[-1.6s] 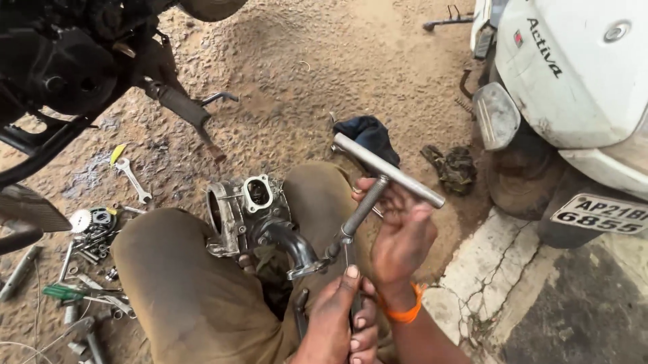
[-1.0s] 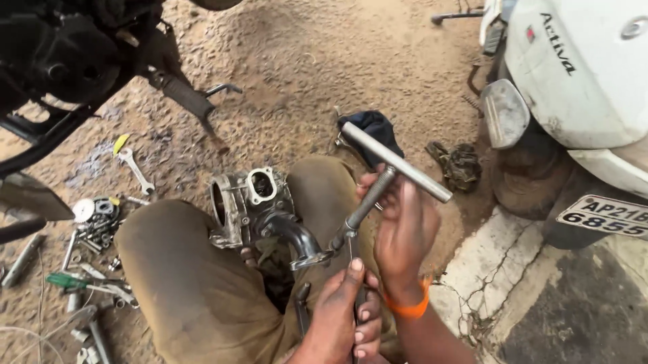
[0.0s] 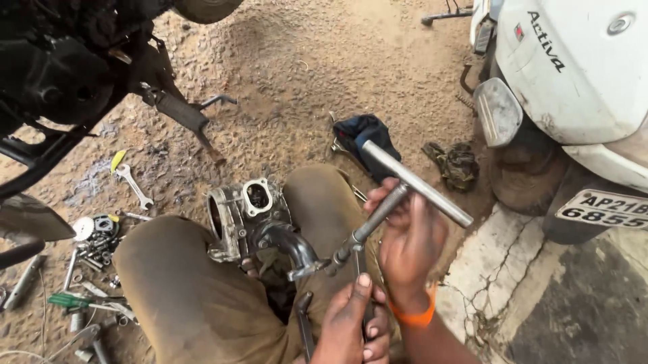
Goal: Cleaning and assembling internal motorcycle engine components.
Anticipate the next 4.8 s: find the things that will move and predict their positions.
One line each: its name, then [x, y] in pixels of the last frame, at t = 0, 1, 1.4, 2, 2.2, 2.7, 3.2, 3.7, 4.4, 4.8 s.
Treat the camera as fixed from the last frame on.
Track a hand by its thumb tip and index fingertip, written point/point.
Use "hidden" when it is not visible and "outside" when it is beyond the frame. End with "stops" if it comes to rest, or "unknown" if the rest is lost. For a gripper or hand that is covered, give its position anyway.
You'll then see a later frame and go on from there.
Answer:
right hand: [430, 195]/[393, 192] [419, 182]/[387, 180] [411, 180]/[382, 177] [422, 164]/[387, 190] [436, 185]/[396, 176] [424, 186]/[393, 166] [408, 180]/[388, 187] [432, 170]/[393, 178] [419, 172]/[391, 173] [418, 167]/[388, 193]

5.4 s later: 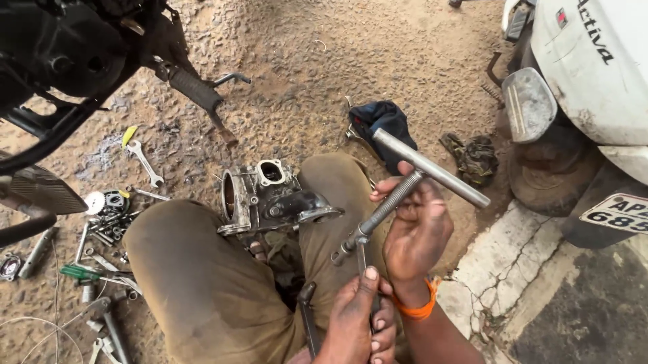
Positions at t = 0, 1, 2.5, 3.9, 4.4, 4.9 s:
steel T-handle valve spring compressor: [361, 234] [392, 233] [360, 239] [343, 235] [352, 228] [347, 199]
cylinder head with black intake pipe: [265, 199] [262, 207] [259, 223] stops
left hand: [366, 269]/[384, 290] [316, 263]/[314, 239] [382, 289]/[384, 289] [365, 281]/[365, 281] [370, 276]/[370, 280] [385, 254]/[380, 257]
right hand: [445, 191]/[406, 169] [492, 154]/[470, 205] [430, 214]/[434, 189] [410, 165]/[381, 171] [426, 179]/[393, 166] [402, 290]/[393, 285]

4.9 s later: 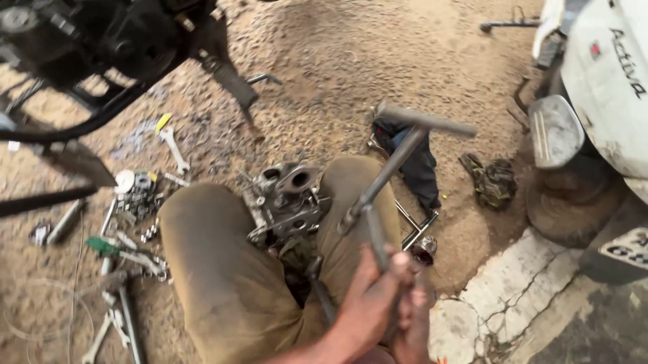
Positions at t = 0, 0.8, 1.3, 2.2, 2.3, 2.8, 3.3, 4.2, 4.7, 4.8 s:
steel T-handle valve spring compressor: [366, 203] [343, 205] [374, 207] [316, 182] [315, 178] [319, 173] [319, 179] [321, 188] [316, 179] [318, 176]
cylinder head with black intake pipe: [286, 204] [258, 218] [272, 227] [271, 216] [273, 216] [272, 211] [297, 216] stops
left hand: [401, 257]/[395, 260] [319, 219]/[302, 226] [371, 305]/[341, 296] [327, 261]/[299, 236] [333, 267]/[293, 225] [335, 265]/[292, 225] [309, 246]/[286, 220] [308, 37]/[351, 83] [368, 66]/[351, 94] [358, 69]/[337, 97]
right hand: [409, 300]/[400, 294] [397, 289]/[392, 308] [437, 308]/[425, 334] [399, 273]/[395, 294] [399, 264]/[397, 289] [395, 258]/[392, 284] [391, 261]/[390, 285] [396, 284]/[382, 282] [385, 280]/[373, 265] [368, 284]/[383, 271]

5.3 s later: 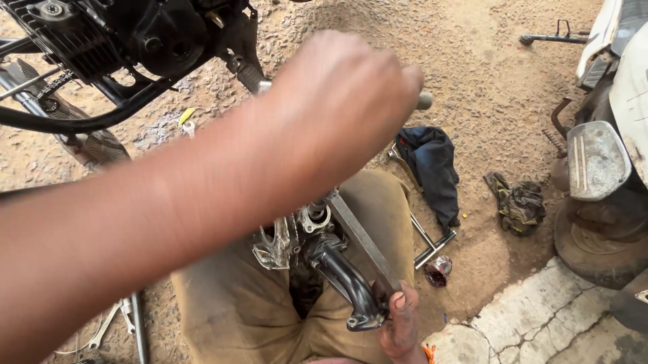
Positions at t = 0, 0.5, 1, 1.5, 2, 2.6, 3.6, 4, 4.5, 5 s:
steel T-handle valve spring compressor: [334, 199] [354, 217] [334, 183] [334, 185] [339, 193] [332, 202] [323, 210] [305, 188] [314, 180] [297, 189]
cylinder head with black intake pipe: [300, 233] [300, 233] [323, 226] [319, 226] [313, 225] [313, 231] [304, 230] [300, 214] [297, 209] [296, 235]
left hand: [386, 110]/[376, 113] [412, 135]/[402, 78] [310, 212]/[316, 179] [312, 232]/[312, 194] [318, 243]/[309, 190] [319, 242]/[310, 192] [304, 239]/[298, 204] [299, 218]/[289, 180] [300, 211]/[294, 172] [192, 104]/[279, 70]
right hand: [390, 306]/[381, 290] [389, 307]/[398, 291] [408, 282]/[381, 284] [413, 280]/[387, 300] [419, 289]/[389, 308] [405, 297]/[378, 315] [414, 305]/[389, 325] [413, 276]/[397, 292] [411, 270]/[389, 285] [397, 288]/[384, 298]

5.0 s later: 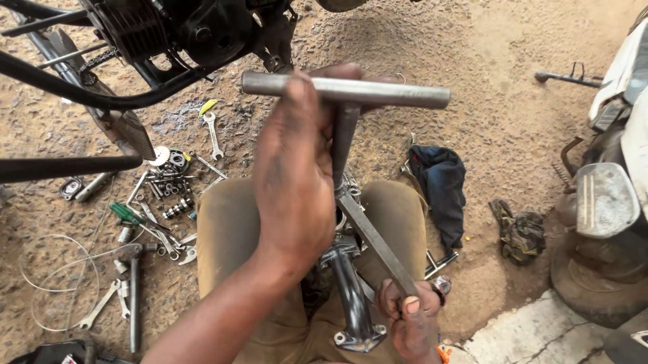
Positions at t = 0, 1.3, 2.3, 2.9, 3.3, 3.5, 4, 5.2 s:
steel T-handle valve spring compressor: [341, 192] [341, 198] [339, 189] [361, 220] [340, 194] [344, 199] [334, 191] [352, 217]
left hand: [308, 98]/[363, 77] [302, 99]/[347, 82] [357, 43]/[371, 65] [424, 140]/[416, 123] [429, 51]/[416, 72] [402, 103]/[403, 113] [389, 110]/[371, 110] [401, 160]/[402, 163]
right hand: [416, 303]/[396, 312] [398, 291]/[380, 301] [410, 285]/[389, 303] [409, 298]/[387, 309] [408, 296]/[391, 307] [410, 296]/[393, 306] [406, 299]/[389, 306] [414, 308]/[394, 309]

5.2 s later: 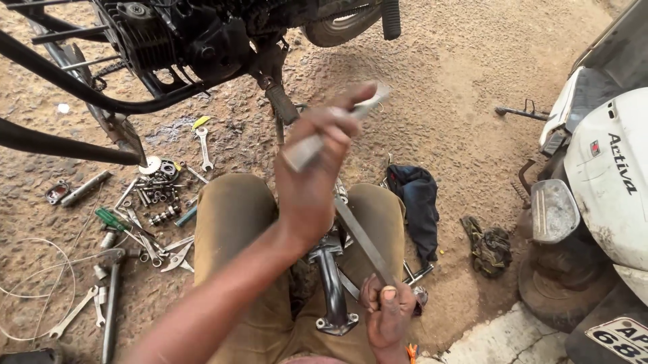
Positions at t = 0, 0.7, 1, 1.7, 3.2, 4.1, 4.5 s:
steel T-handle valve spring compressor: [339, 203] [335, 207] [335, 189] [334, 192] [351, 245] [334, 217] [331, 204]
cylinder head with black intake pipe: [328, 238] [328, 238] [328, 238] [309, 211] [302, 236] stops
left hand: [381, 136]/[381, 145] [384, 141]/[384, 131] [309, 213]/[293, 157] [303, 235]/[313, 217] [399, 179]/[385, 152] [372, 141]/[364, 140] [279, 111]/[320, 120]
right hand: [393, 292]/[375, 300] [389, 297]/[373, 306] [394, 292]/[374, 303] [393, 293]/[373, 302] [371, 308]/[353, 299] [325, 304]/[349, 290] [328, 300]/[354, 292]

